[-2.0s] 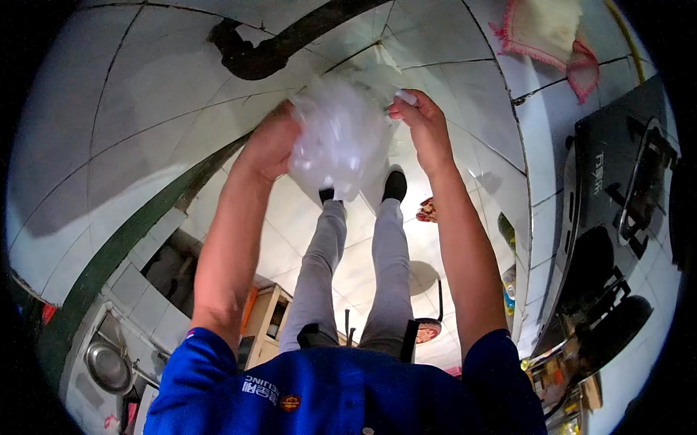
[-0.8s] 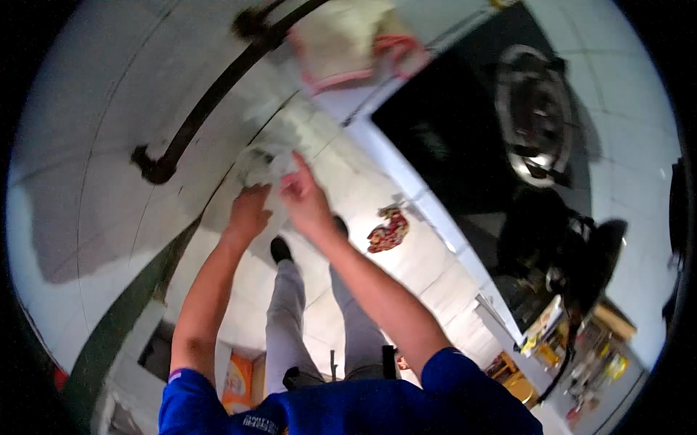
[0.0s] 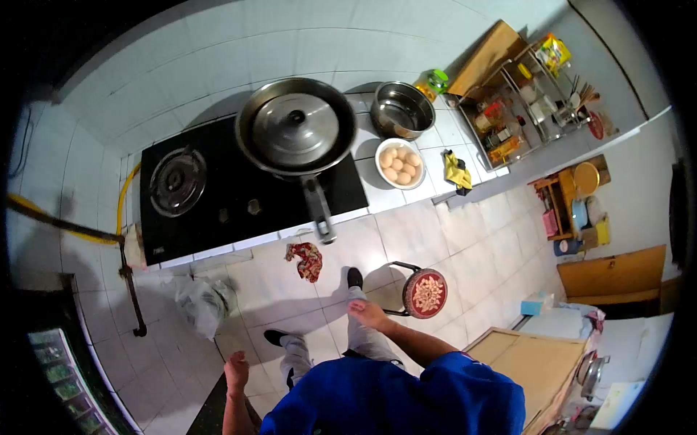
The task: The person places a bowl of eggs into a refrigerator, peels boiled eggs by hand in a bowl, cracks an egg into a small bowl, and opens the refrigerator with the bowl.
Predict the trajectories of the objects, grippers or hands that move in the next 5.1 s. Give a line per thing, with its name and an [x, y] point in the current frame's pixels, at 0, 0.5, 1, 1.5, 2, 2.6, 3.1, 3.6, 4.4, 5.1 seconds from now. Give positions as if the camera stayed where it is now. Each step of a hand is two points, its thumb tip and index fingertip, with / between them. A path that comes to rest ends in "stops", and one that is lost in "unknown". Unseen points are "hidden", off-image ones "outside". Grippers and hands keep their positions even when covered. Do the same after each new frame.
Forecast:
brown egg: hidden hidden hidden hidden [402, 173] [402, 165] stops
left hand: [244, 361]/[243, 354] [379, 260]/[376, 251] [392, 162]/[397, 150] [398, 163]/[391, 155] [404, 151]/[397, 155] [396, 151]/[396, 157] [411, 153]/[404, 153] [415, 147]/[410, 149] [397, 162]/[387, 155] [406, 161]/[401, 152]
right hand: [347, 312]/[349, 307] [429, 206]/[426, 208] [428, 165]/[427, 157] [415, 162]/[410, 151] [409, 160]/[403, 158] [408, 160]/[405, 151] [412, 143]/[409, 160] [417, 139]/[412, 149] [410, 162]/[406, 152] [414, 145]/[408, 155]

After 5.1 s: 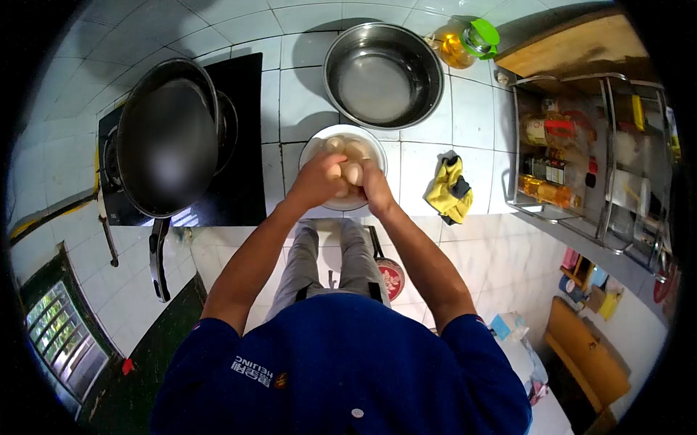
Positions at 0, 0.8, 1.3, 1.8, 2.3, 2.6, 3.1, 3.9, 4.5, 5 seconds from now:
brown egg: [353, 173] [351, 182] [352, 178] [374, 100] [374, 108] [375, 110] [367, 115] stops
left hand: [337, 178]/[340, 158] [341, 174]/[341, 166] [326, 168]/[326, 165] [323, 160]/[327, 163] [334, 173]/[328, 153] [344, 173]/[337, 155] [334, 168]/[339, 154] [324, 172]/[332, 155] [346, 168]/[348, 163] [346, 166]/[348, 163]
right hand: [358, 156]/[349, 165] [358, 158]/[344, 165] [346, 164]/[343, 166] [372, 105]/[374, 93] [373, 107]/[378, 98] [381, 106]/[381, 96] [358, 185]/[356, 172] [362, 156]/[346, 173] [357, 154]/[332, 170] [360, 158]/[337, 164]

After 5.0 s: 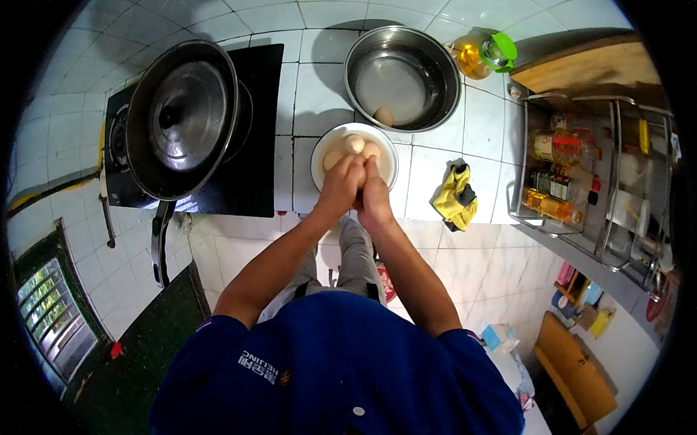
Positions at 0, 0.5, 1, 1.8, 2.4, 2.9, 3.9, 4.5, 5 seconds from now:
brown egg: [360, 177] [356, 169] [404, 113] [405, 115] stops
brown egg: hidden hidden hidden hidden [347, 168] [348, 171] [378, 147] [397, 92] [396, 96]
left hand: [361, 164]/[362, 162] [337, 157]/[345, 158] [340, 170]/[343, 158] [345, 173]/[342, 160] [348, 162]/[343, 154] [345, 167]/[343, 154] [333, 163]/[344, 142] [350, 155]/[353, 144] [345, 161]/[347, 154]
right hand: [375, 158]/[351, 162] [359, 166]/[354, 161] [401, 109]/[407, 99] [410, 105]/[409, 94] [342, 181]/[354, 160] [345, 182]/[349, 165] [369, 150]/[379, 138] [395, 95]/[397, 84] [394, 99]/[399, 85]

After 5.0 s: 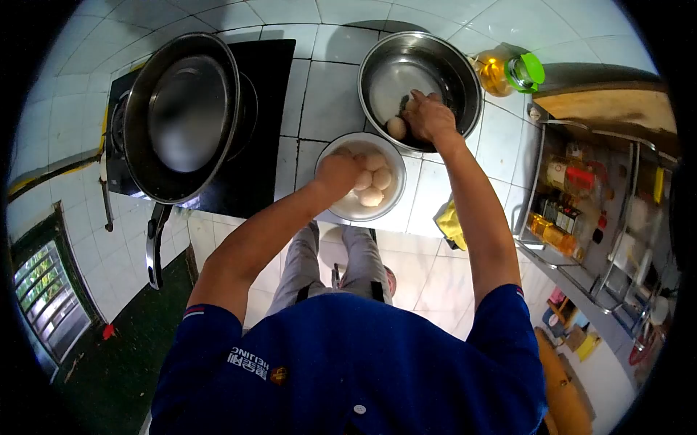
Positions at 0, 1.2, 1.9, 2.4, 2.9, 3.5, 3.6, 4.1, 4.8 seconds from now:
egg with cracked shell: hidden hidden [345, 182] [347, 200] [345, 205] [353, 207] [355, 208] [364, 226] [375, 223]
yellow and black cloth: [450, 225] [450, 225] [450, 225] [450, 225] [450, 225] [450, 225] [450, 225] [450, 225] [468, 219]
left hand: [351, 170]/[354, 162] [345, 190]/[351, 173] [353, 197]/[356, 165] [362, 218]/[358, 183] [367, 228]/[356, 184] [377, 234]/[360, 181] [380, 238]/[362, 181] [391, 257]/[368, 192] [395, 251]/[385, 190]
right hand: [409, 110]/[415, 95] [350, 201]/[360, 185] [367, 198]/[369, 182] [364, 201]/[369, 183] [367, 217]/[365, 205] [370, 220]/[369, 208] [370, 209]/[370, 204] [369, 206]/[362, 195] [444, 216]/[470, 199]

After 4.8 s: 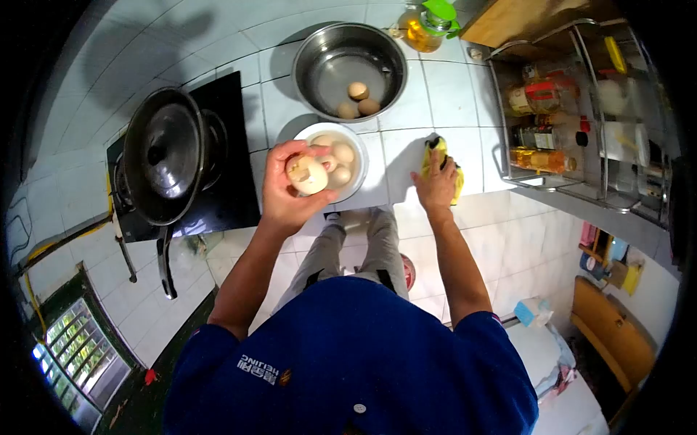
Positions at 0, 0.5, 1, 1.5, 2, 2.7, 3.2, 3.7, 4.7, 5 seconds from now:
egg with cracked shell: [307, 174] [424, 161] [424, 170] [443, 170] [550, 208] [603, 244] [605, 256] [612, 261] [610, 263] [606, 241]
yellow and black cloth: [442, 171] [422, 171] [410, 147] [406, 154] stops
refrigerator door: hidden hidden hidden hidden [657, 252] [664, 245] hidden [650, 237] stops
left hand: [337, 196]/[305, 144] [446, 190]/[425, 135] [442, 200]/[433, 144] [453, 195]/[454, 139] [548, 224]/[558, 182] [600, 252]/[612, 221] [601, 258]/[615, 236] [612, 258]/[623, 240] [608, 262]/[620, 243] [604, 245]/[614, 220]
right hand: [417, 174]/[435, 150] [438, 165]/[431, 155] [424, 153]/[419, 141] [519, 236]/[523, 228] [666, 259]/[669, 254] [672, 231]/[672, 227] [669, 268]/[667, 275] unknown

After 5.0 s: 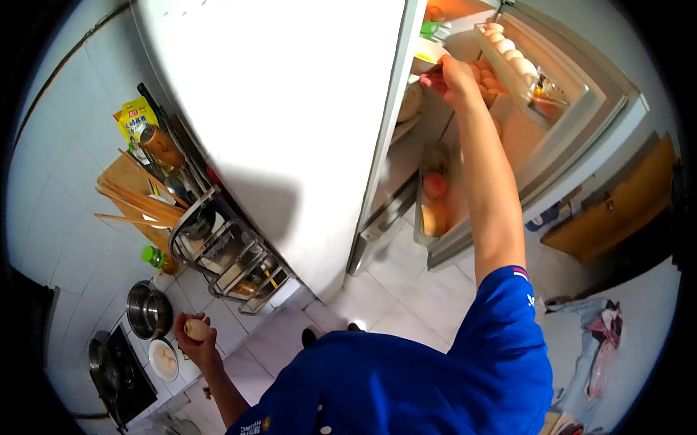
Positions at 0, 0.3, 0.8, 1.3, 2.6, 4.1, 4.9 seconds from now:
egg with cracked shell: [197, 330] [190, 327] [185, 355] [175, 370] [173, 335] [189, 327] [196, 324]
small white bowl with yolk: [427, 55] [440, 109] [374, 295] [242, 353] [199, 318] stops
left hand: [211, 330]/[182, 313] [205, 331]/[179, 310] [201, 357]/[174, 338] [191, 373]/[166, 356] [186, 343]/[169, 322] [200, 331]/[184, 315] [207, 328]/[192, 312]
right hand: [440, 59]/[427, 61] [466, 120]/[451, 122] [414, 292]/[405, 288] [267, 351]/[264, 341] [238, 333]/[244, 324] [386, 210]/[410, 200] [393, 244]/[398, 235]

